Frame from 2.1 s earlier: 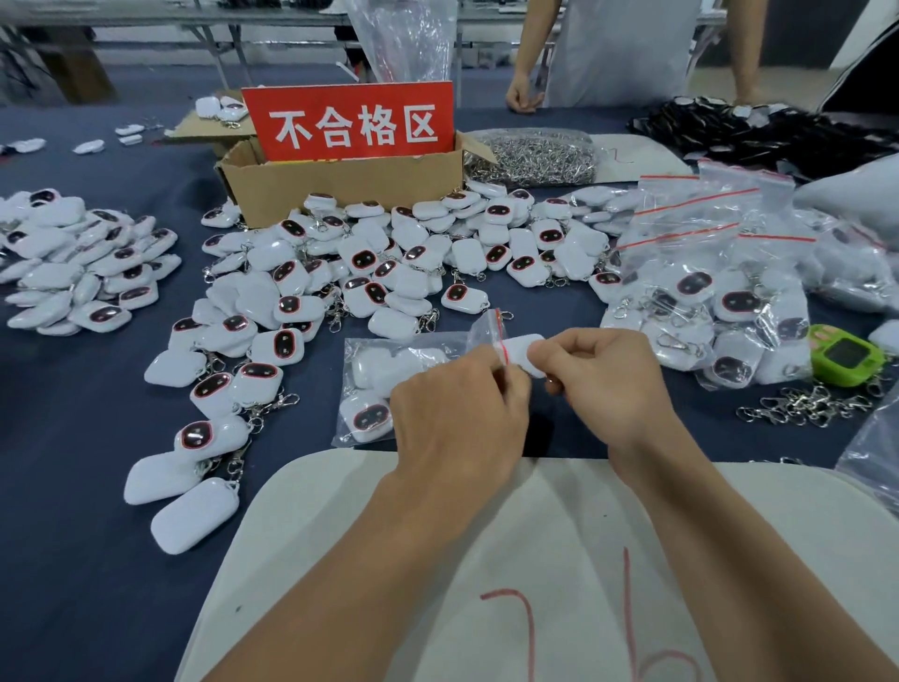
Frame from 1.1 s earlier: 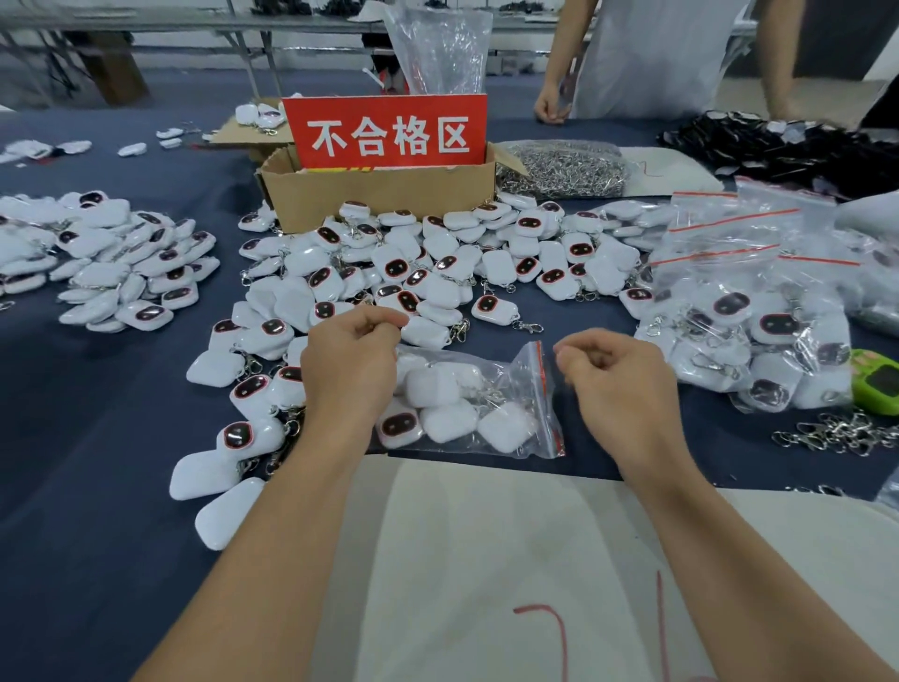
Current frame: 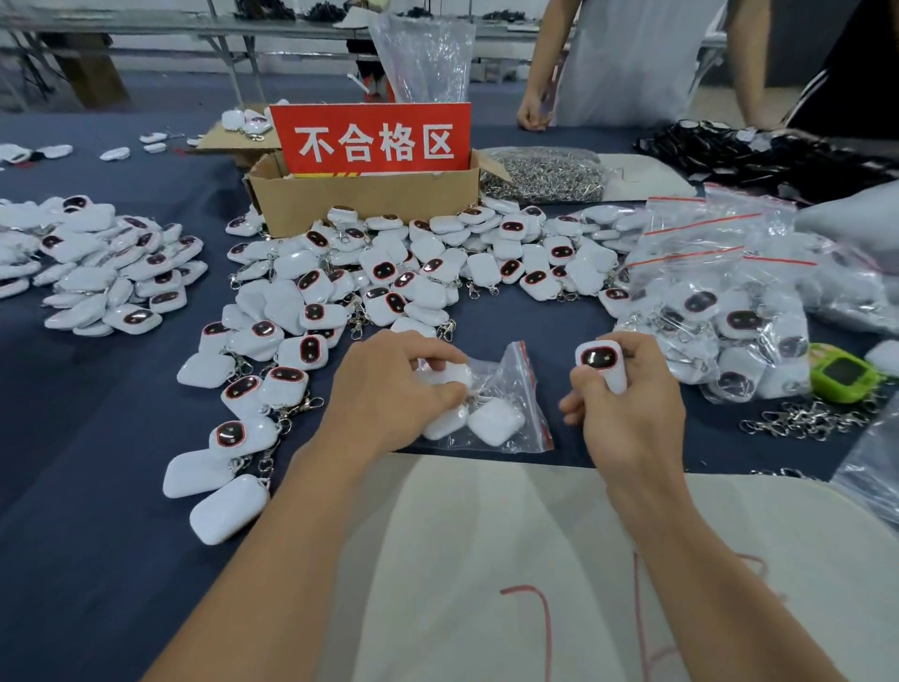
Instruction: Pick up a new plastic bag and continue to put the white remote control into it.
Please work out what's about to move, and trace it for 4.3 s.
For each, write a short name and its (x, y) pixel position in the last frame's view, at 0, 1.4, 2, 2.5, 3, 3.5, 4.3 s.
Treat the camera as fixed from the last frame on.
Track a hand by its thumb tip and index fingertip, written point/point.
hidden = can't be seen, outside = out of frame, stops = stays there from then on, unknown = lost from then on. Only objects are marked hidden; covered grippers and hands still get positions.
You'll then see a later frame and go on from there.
white keychain remote: (601, 366) (616, 355) (603, 362) (559, 369) (546, 365) (554, 352) (558, 355)
left hand: (470, 383)/(472, 358) (399, 404)/(433, 339) (458, 346)/(481, 318) (539, 355)/(554, 340) (535, 345)/(549, 335) (524, 357)/(529, 335) (548, 343)/(552, 336)
right hand: (586, 372)/(593, 349) (608, 350)/(587, 346) (596, 354)/(572, 354) (546, 358)/(516, 364) (525, 397)/(503, 376) (560, 362)/(555, 348) (557, 354)/(549, 371)

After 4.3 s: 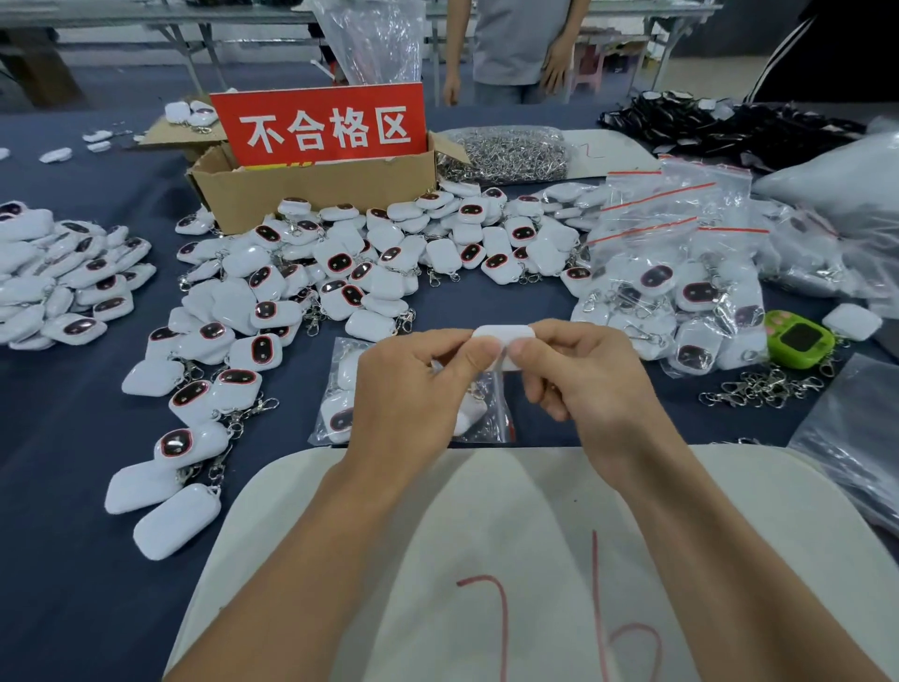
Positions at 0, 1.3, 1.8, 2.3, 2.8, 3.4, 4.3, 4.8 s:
white keychain remote: (501, 267) (501, 267) (474, 319) (557, 379) (512, 353) (522, 364) (515, 355) (533, 348)
left hand: (496, 330)/(501, 323) (460, 366)/(470, 325) (448, 359)/(465, 366) (540, 373)/(541, 340) (506, 341)/(513, 337) (490, 359)/(518, 333) (500, 352)/(512, 342) (508, 363)/(504, 329)
right hand: (510, 340)/(502, 358) (513, 317)/(507, 270) (486, 321)/(484, 314) (569, 344)/(539, 360) (531, 356)/(501, 363) (521, 363)/(506, 361) (502, 385)/(495, 364) (540, 355)/(545, 336)

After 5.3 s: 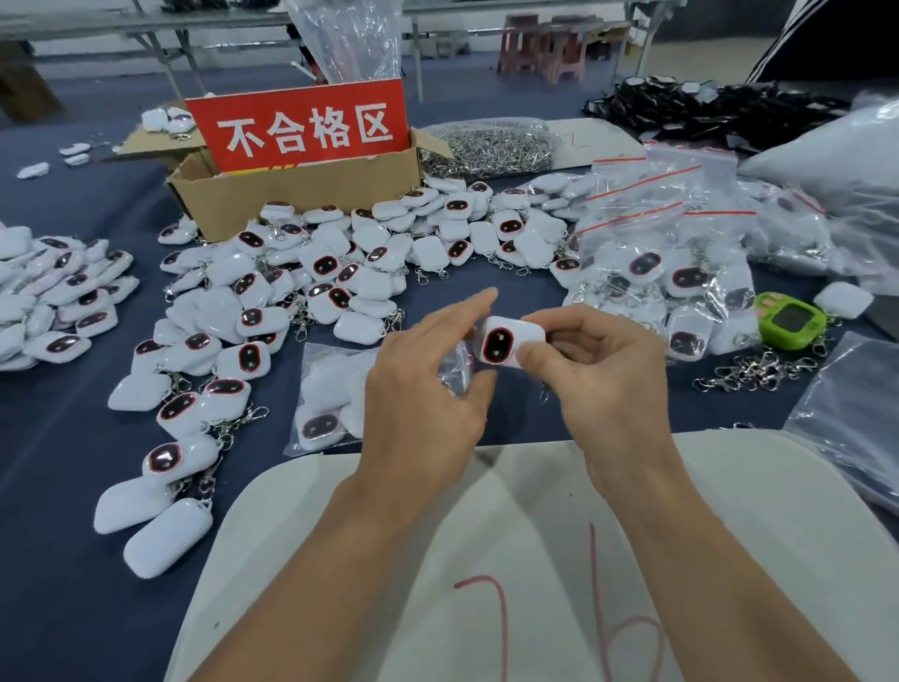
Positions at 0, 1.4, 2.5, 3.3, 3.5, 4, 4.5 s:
clear zip bag of remotes: (344, 397) (301, 386) (334, 391) stops
white keychain remote: (534, 249) (534, 249) (492, 339) (504, 344) (505, 352) (491, 353) (504, 354)
left hand: (491, 363)/(492, 291) (411, 337)/(388, 245) (454, 371)/(461, 347) (498, 346)/(496, 302) (495, 343)/(499, 308) (489, 324)/(496, 329) (493, 356)/(494, 326)
right hand: (517, 347)/(519, 327) (400, 331)/(407, 369) (512, 354)/(487, 334) (512, 346)/(493, 324) (510, 350)/(493, 331) (492, 377)/(477, 340) (516, 361)/(497, 331)

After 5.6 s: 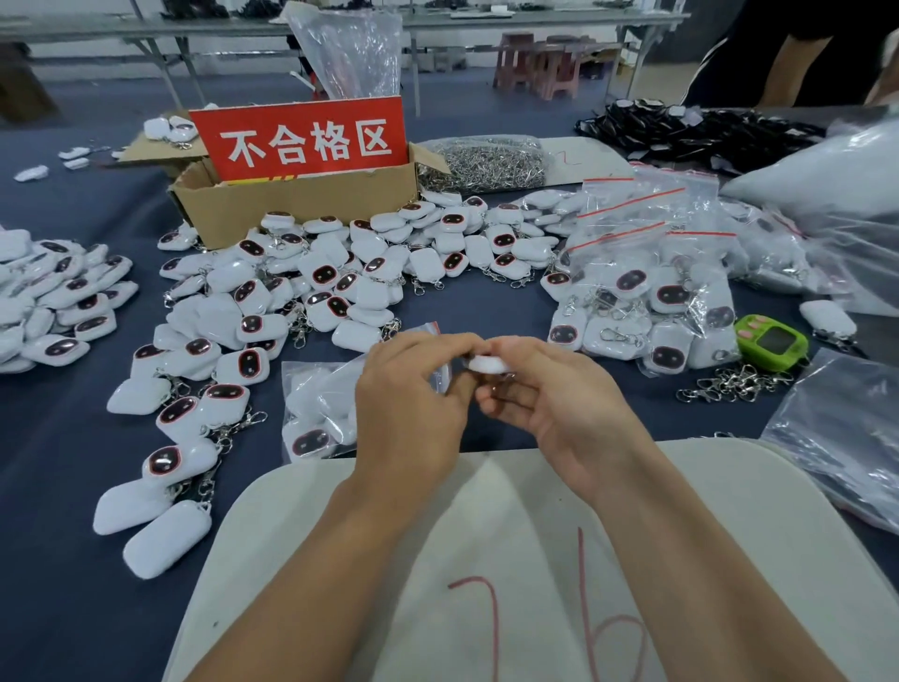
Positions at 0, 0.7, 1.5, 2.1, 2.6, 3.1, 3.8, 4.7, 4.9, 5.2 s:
clear zip bag of remotes: (334, 405) (317, 402) (326, 400) (325, 400) (327, 407) (327, 407) (327, 407) (327, 407) (327, 407) (306, 407)
white keychain remote: (368, 293) (368, 293) (365, 291) (532, 350) (510, 381) (495, 369) (500, 361) (497, 349) stops
left hand: (466, 364)/(479, 334) (420, 354)/(435, 284) (441, 425)/(442, 405) (450, 394)/(454, 383) (494, 365)/(506, 348) (486, 356)/(498, 365) (484, 356)/(487, 336) (463, 371)/(473, 308) (502, 359)/(481, 322) (465, 356)/(417, 276)
right hand: (498, 346)/(482, 352) (432, 378)/(398, 389) (402, 301)/(352, 278) (538, 352)/(546, 337) (515, 384)/(492, 370) (497, 386)/(477, 377) (491, 384)/(482, 368) (501, 365)/(495, 357) (524, 351)/(508, 353) (523, 350)/(512, 349)

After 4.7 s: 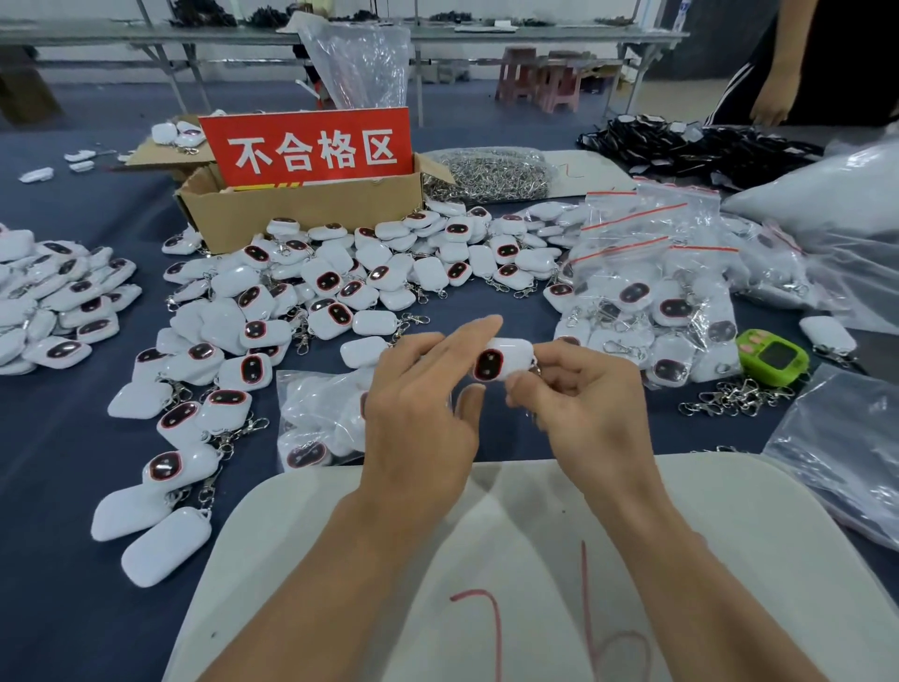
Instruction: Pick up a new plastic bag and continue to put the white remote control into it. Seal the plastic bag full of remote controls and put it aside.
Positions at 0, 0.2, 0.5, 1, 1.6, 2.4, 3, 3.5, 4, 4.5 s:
clear zip bag of remotes: (330, 416) (330, 416) (312, 416) (306, 417) (282, 419) (391, 411) (430, 401) (446, 405) (447, 399) (457, 404)
white keychain remote: (503, 360) (507, 363) (505, 360) (468, 377) hidden hidden hidden hidden hidden hidden
left hand: (467, 381)/(479, 318) (508, 370)/(487, 333) (470, 366)/(424, 285) (445, 384)/(426, 302) (416, 339)/(439, 283) (398, 299)/(418, 261) (430, 344)/(421, 316) (416, 345)/(408, 350) (416, 336)/(420, 341) (456, 349)/(450, 339)
right hand: (506, 376)/(501, 368) (530, 363)/(513, 364) (528, 361)/(517, 360) (493, 373)/(479, 376) (424, 349)/(406, 366) (451, 370)/(463, 361) (507, 342)/(502, 310) (516, 337)/(520, 347) (513, 337)/(497, 349) (507, 343)/(495, 347)

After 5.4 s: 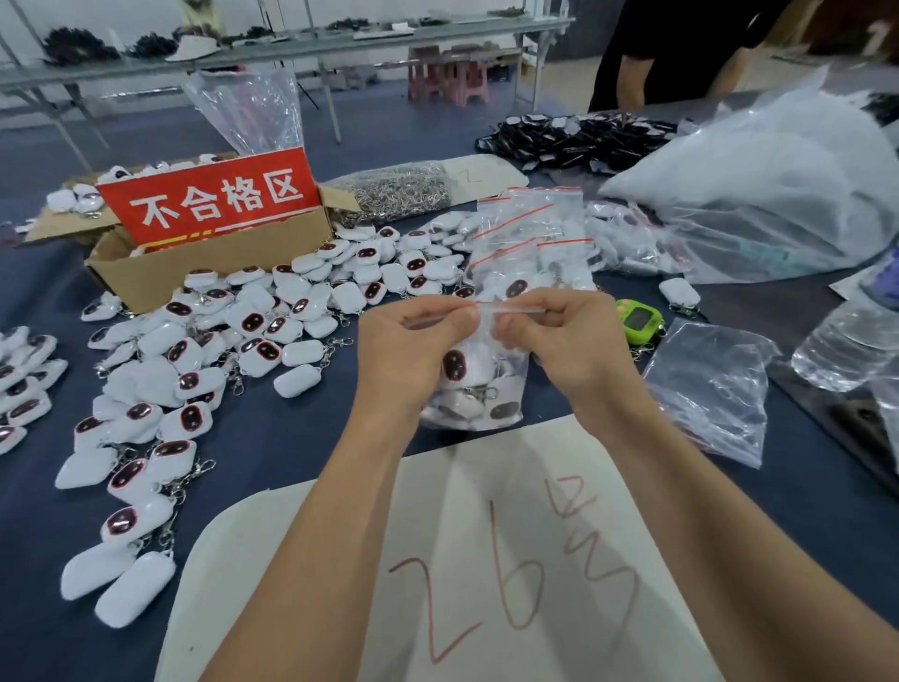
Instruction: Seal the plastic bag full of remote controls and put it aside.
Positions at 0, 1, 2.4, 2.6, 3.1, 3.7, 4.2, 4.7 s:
clear zip bag of remotes: (478, 368) (472, 364) (480, 364) (480, 362) (477, 357) (484, 360) (492, 346) (523, 323)
green digital timer: (638, 322) (638, 322) (638, 322) (638, 322) (638, 322) (636, 329) (635, 335) (617, 370)
empty clear zip bag: (709, 385) (709, 385) (709, 385) (709, 385) (709, 385) (709, 385) (709, 385) (704, 363)
left hand: (476, 316)/(475, 303) (482, 309)/(475, 303) (496, 317)/(486, 308) (471, 306)/(473, 303) (450, 295)/(457, 308) (450, 288)/(471, 296) (455, 270)/(474, 279) (519, 298)/(507, 270)
right hand: (493, 325)/(490, 315) (480, 313)/(479, 309) (494, 309)/(493, 308) (496, 312)/(496, 313) (518, 304)/(507, 308) (582, 296)/(575, 280) (657, 358)/(633, 309) (663, 390)/(656, 358)

